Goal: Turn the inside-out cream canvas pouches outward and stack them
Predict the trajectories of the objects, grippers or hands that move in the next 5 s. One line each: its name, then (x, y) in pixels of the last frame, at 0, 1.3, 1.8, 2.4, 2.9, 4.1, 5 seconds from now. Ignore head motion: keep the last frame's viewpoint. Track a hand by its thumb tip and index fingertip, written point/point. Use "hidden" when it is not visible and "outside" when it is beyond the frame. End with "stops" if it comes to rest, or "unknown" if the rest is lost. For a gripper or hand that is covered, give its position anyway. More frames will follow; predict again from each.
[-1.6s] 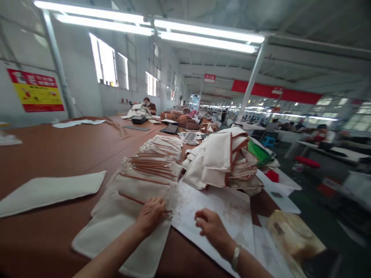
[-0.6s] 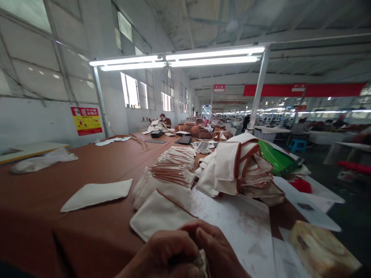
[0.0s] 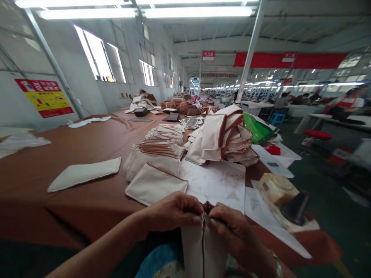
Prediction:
cream canvas pouch with brown trim: (203, 247) (213, 263) (211, 261) (210, 260) (209, 261) (209, 263) (210, 268)
left hand: (205, 223)/(206, 224) (199, 235)/(205, 240) (201, 234)/(202, 239) (202, 239)/(203, 242) (201, 238)/(201, 246) (210, 244)/(207, 247) (212, 244)/(209, 256)
right hand: (211, 220)/(210, 229) (216, 238)/(210, 241) (212, 239)/(208, 254) (213, 233)/(209, 237) (207, 242)/(212, 258) (213, 230)/(218, 248) (209, 239)/(213, 245)

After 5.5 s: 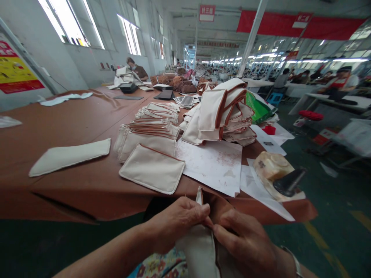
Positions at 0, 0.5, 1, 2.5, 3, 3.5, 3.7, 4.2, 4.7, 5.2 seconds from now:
cream canvas pouch with brown trim: (204, 249) (211, 256) (215, 255) (214, 251) (195, 255) (193, 255) (192, 251) (197, 242) (194, 243) (201, 249)
left hand: (212, 209)/(211, 232) (218, 230)/(210, 241) (218, 228)/(207, 236) (205, 267)/(184, 259) (184, 240)/(187, 230) (202, 250)/(204, 232) (204, 246)/(203, 234) (205, 247)/(201, 238) (203, 242)/(200, 236) (204, 238)/(203, 231)
right hand: (221, 247)/(206, 235) (229, 234)/(222, 233) (220, 235)/(228, 248) (231, 219)/(224, 183) (203, 221)/(207, 225) (212, 228)/(205, 224) (212, 229)/(202, 221) (212, 201)/(213, 212) (206, 221)/(209, 227) (207, 209)/(210, 220)

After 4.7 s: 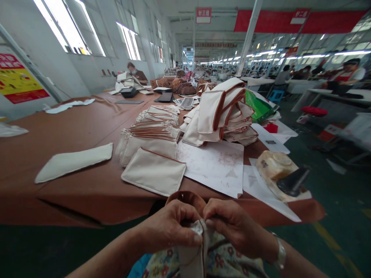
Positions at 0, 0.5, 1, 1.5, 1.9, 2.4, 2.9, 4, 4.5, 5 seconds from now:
cream canvas pouch with brown trim: (195, 247) (202, 253) (203, 256) (205, 256) (206, 258) (202, 256) (201, 265) (207, 268) (192, 228) (196, 111)
left hand: (204, 246)/(202, 239) (205, 242)/(204, 235) (204, 227)/(201, 234) (207, 229)/(200, 232) (205, 229)/(202, 236) (201, 212)/(202, 235) (214, 234)/(200, 248) (210, 225)/(203, 252) (190, 211)/(188, 225) (110, 178)/(111, 172)
right hand: (207, 224)/(210, 230) (207, 212)/(212, 223) (204, 227)/(207, 228) (207, 227)/(210, 232) (204, 229)/(208, 229) (208, 228)/(209, 231) (215, 248)/(211, 241) (212, 238)/(220, 245) (190, 248)/(186, 198) (223, 92)/(221, 93)

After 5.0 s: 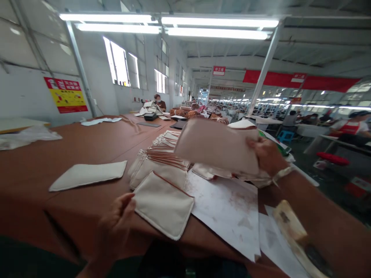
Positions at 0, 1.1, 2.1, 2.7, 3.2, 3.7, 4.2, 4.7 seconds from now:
cream canvas pouch with brown trim: (217, 148) (236, 128) stops
cream canvas pouch with brown trim: (162, 204) (203, 240) outside outside outside outside outside outside
left hand: (132, 202)/(132, 195) (215, 227)/(208, 232) (223, 270)/outside (213, 272)/outside (223, 277)/outside outside (216, 277)/outside (218, 245)/outside
right hand: (245, 138)/(243, 138) (213, 232)/(201, 210) outside outside (237, 271)/outside (238, 262)/outside (225, 277)/outside outside

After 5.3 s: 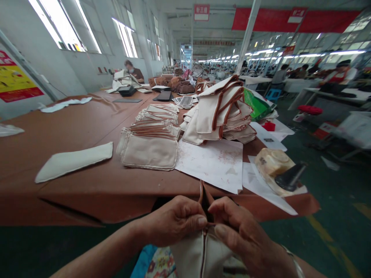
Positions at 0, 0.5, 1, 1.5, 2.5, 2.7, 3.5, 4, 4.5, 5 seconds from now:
cream canvas pouch with brown trim: (202, 250) (206, 249) (210, 247) (213, 256) (216, 249) (201, 245) (181, 235) (185, 241) (189, 241) (197, 241)
left hand: (211, 221)/(199, 235) (209, 219)/(202, 232) (210, 203)/(206, 231) (206, 241)/(208, 244) (204, 235)/(204, 234) (213, 223)/(212, 224) (182, 209)/(178, 220) (194, 231)/(191, 222) (201, 223)/(198, 225) (195, 214)/(195, 220)
right hand: (214, 227)/(210, 220) (213, 225)/(220, 238) (218, 221)/(228, 235) (216, 241)/(223, 246) (233, 241)/(228, 240) (217, 221)/(210, 219) (189, 232)/(202, 222) (196, 220)/(196, 214) (201, 211)/(203, 223) (196, 217)/(203, 217)

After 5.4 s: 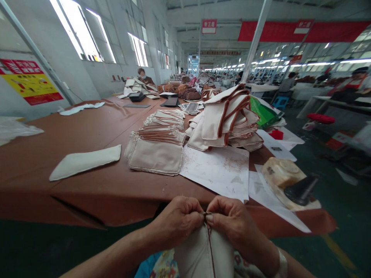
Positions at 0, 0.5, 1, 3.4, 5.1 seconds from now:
cream canvas pouch with brown trim: (204, 250) (204, 262) (210, 263) (219, 99) (219, 99)
cream canvas pouch with brown trim: (156, 157) (156, 157) (156, 157) (153, 157) (164, 171)
left hand: (202, 221)/(202, 228) (215, 222)/(200, 236) (217, 236)/(208, 244) (172, 150)/(171, 151) unknown
right hand: (205, 219)/(209, 221) (219, 232)/(215, 243) (222, 224)/(227, 244) (190, 190)/(191, 191) unknown

